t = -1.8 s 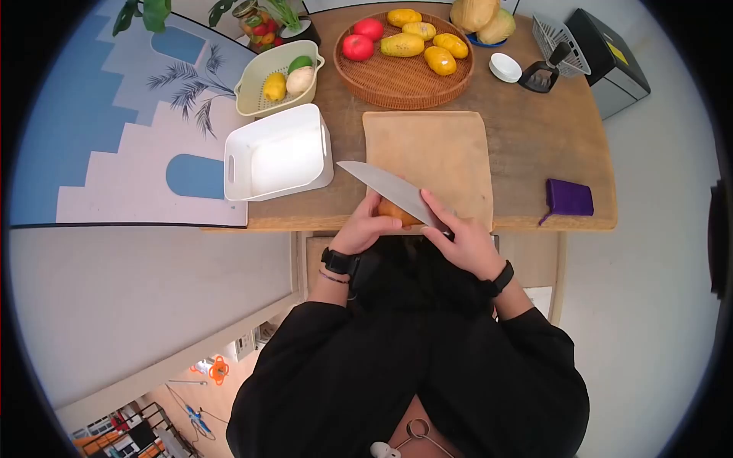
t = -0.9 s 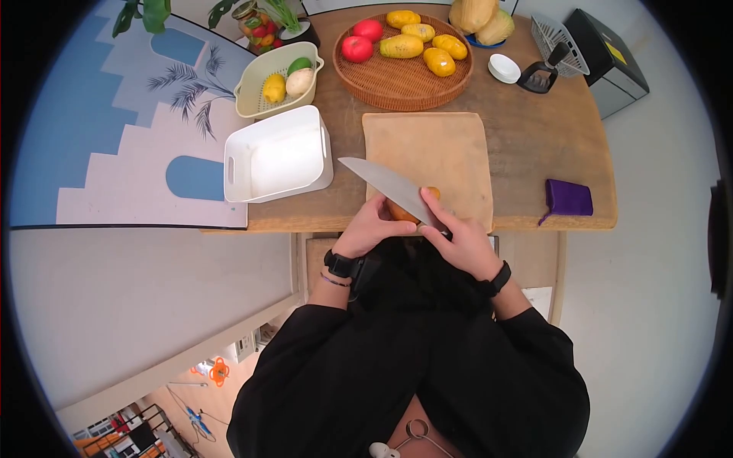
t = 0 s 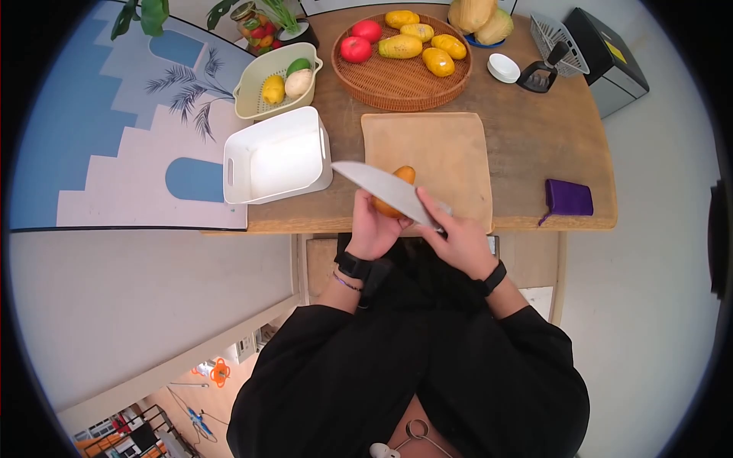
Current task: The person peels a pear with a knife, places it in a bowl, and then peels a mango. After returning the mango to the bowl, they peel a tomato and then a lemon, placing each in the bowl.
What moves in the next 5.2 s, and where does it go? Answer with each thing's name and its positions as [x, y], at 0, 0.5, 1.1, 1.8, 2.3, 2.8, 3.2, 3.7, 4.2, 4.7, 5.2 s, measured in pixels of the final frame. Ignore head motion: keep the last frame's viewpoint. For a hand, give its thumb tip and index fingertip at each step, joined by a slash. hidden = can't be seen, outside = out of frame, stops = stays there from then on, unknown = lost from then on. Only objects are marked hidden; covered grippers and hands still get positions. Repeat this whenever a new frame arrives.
brown pear: [393, 194] [393, 183] [394, 187] [390, 186] [383, 190] [385, 186] [380, 185] [375, 190] [375, 186] [372, 181] [370, 177]
large kitchen knife with black handle: [394, 194] [385, 205] [389, 210] [393, 205] [406, 199] [406, 205] [408, 208] [416, 201] [421, 192] [420, 195] [425, 191]
left hand: [360, 180]/[392, 173] [364, 177]/[402, 174] [369, 173]/[406, 175] [369, 174]/[401, 177] [365, 180]/[390, 177] [366, 175]/[394, 172] [359, 179]/[389, 176] [352, 173]/[391, 179] [345, 168]/[382, 164] [345, 178]/[374, 164] [360, 176]/[368, 159]
right hand: [418, 229]/[418, 188] [413, 242]/[412, 200] [421, 243]/[415, 203] [426, 241]/[419, 200] [436, 230]/[431, 191] [437, 234]/[433, 197] [437, 241]/[433, 201] [444, 234]/[439, 196] [449, 226]/[449, 187] [447, 231]/[445, 192] [450, 226]/[451, 188]

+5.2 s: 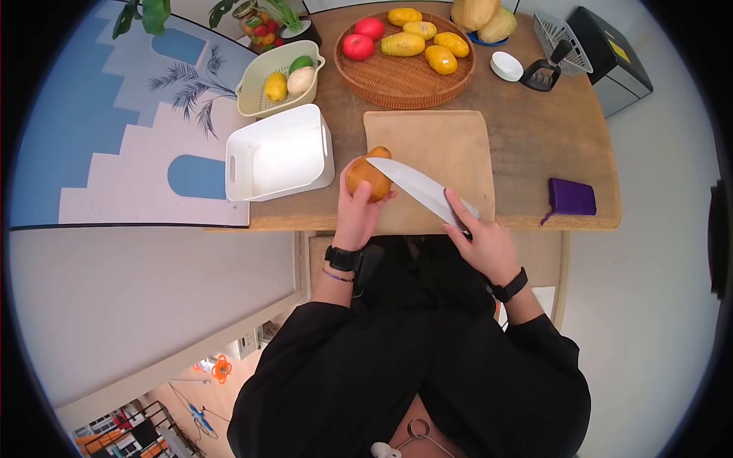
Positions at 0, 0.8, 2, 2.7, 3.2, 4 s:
left hand: [359, 176]/[367, 159] [342, 167]/[380, 166] [366, 172]/[370, 156] [361, 175]/[374, 165] [348, 168]/[378, 165] [350, 168]/[384, 168]

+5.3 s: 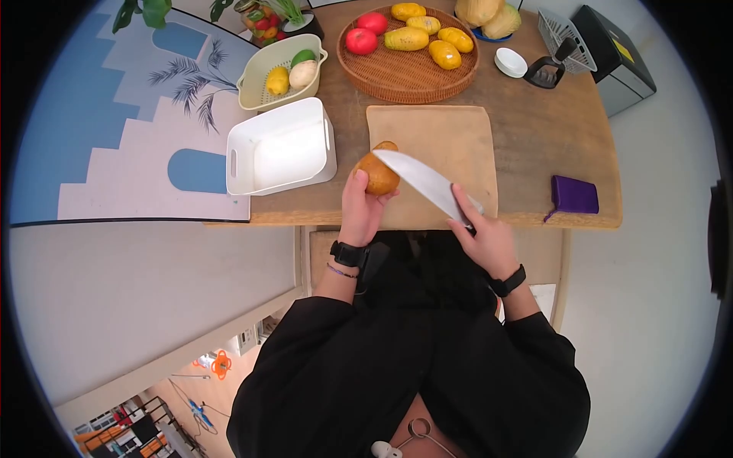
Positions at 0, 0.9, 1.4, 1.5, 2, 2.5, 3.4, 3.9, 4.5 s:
large kitchen knife with black handle: [429, 183] [430, 182] [431, 184] [426, 187] [434, 183] [446, 175] [447, 171] [445, 172] [430, 188]
left hand: [360, 171]/[375, 160] [351, 167]/[379, 160] [349, 164]/[377, 156] [353, 163]/[373, 154] [395, 184]/[375, 154] [401, 185]/[369, 153] [399, 184]/[368, 154] [382, 177]/[369, 153] [363, 167]/[368, 150]
right hand: [452, 221]/[459, 183] [453, 219]/[460, 181] [455, 220]/[461, 181] [449, 224]/[454, 186] [454, 223]/[458, 186] [458, 218]/[467, 183] [458, 214]/[469, 177] [464, 212]/[474, 175] [452, 225]/[456, 187]

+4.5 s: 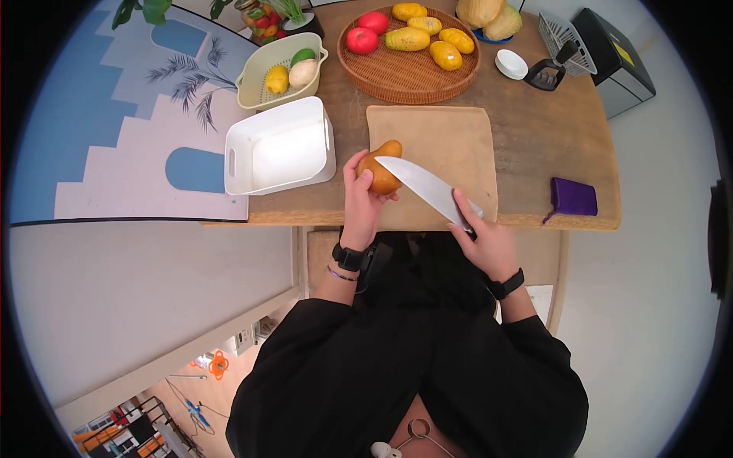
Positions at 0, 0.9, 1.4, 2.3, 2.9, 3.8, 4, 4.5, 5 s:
large kitchen knife with black handle: [431, 189] [435, 187] [427, 190] [430, 190] [434, 186] [435, 185] [431, 183] [446, 178] [453, 172]
left hand: [364, 167]/[369, 150] [384, 178]/[376, 157] [361, 166]/[373, 154] [347, 162]/[369, 150] [367, 168]/[375, 156] [363, 169]/[373, 156] [352, 171]/[373, 159] stops
right hand: [452, 226]/[457, 188] [456, 226]/[463, 189] [452, 227]/[456, 189] [452, 226]/[456, 189] [452, 225]/[458, 188] [458, 222]/[467, 185] [447, 228]/[453, 190] [456, 218]/[466, 182] [461, 215]/[471, 180]

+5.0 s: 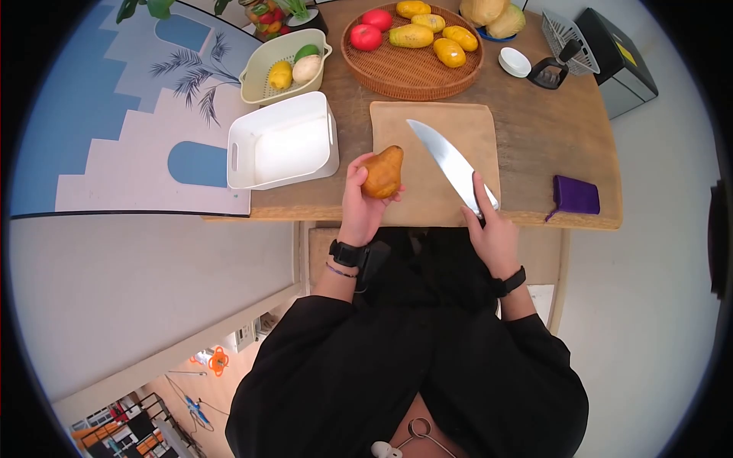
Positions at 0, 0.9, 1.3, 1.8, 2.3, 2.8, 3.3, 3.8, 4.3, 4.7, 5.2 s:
large kitchen knife with black handle: [456, 167] [439, 175] [447, 171] [451, 166] [444, 171] [443, 176] [430, 191] [425, 188] [435, 184] [426, 194] [427, 196]
left hand: [359, 168]/[375, 155] [358, 168]/[371, 155] [351, 162]/[383, 156] [350, 161]/[384, 161] [352, 164]/[383, 160] [372, 172]/[378, 159] [348, 162]/[381, 159] [341, 162]/[377, 160] [354, 166]/[381, 158] stops
right hand: [464, 211]/[475, 175] [456, 220]/[465, 181] [459, 214]/[471, 175] [461, 210]/[474, 172] [459, 213]/[469, 176] [462, 219]/[472, 180] [455, 228]/[459, 188] stops

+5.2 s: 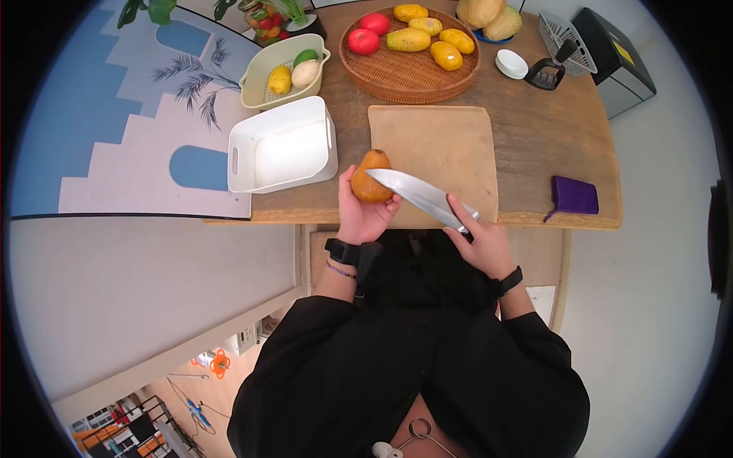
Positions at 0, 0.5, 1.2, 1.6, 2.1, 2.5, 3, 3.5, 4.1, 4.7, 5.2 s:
brown pear: [373, 179] [376, 187] [384, 184] [388, 183] [354, 164] [262, 83] [283, 85] [280, 89] [273, 91] [279, 86] [286, 81]
large kitchen knife with black handle: [425, 198] [422, 194] [430, 185] [436, 188] [474, 168] [455, 179] [458, 182] [460, 178] [459, 165] [525, 176] [528, 219]
left hand: [349, 166]/[381, 164] [352, 167]/[386, 166] [365, 169]/[392, 160] [407, 201]/[386, 158] [379, 175]/[342, 139] [267, 76]/[253, 84] [278, 89]/[271, 78] [280, 81]/[271, 82] [277, 86]/[264, 82] [338, 44]/[331, 28] [468, 58]/[431, 44]
right hand: [450, 228]/[454, 192] [448, 230]/[450, 191] [451, 227]/[459, 184] [457, 228]/[462, 186] [482, 219]/[492, 182] [471, 221]/[481, 182] [474, 224]/[485, 186] [474, 218]/[483, 181] [476, 206]/[482, 169] [522, 212]/[537, 187] [520, 251]/[540, 232]

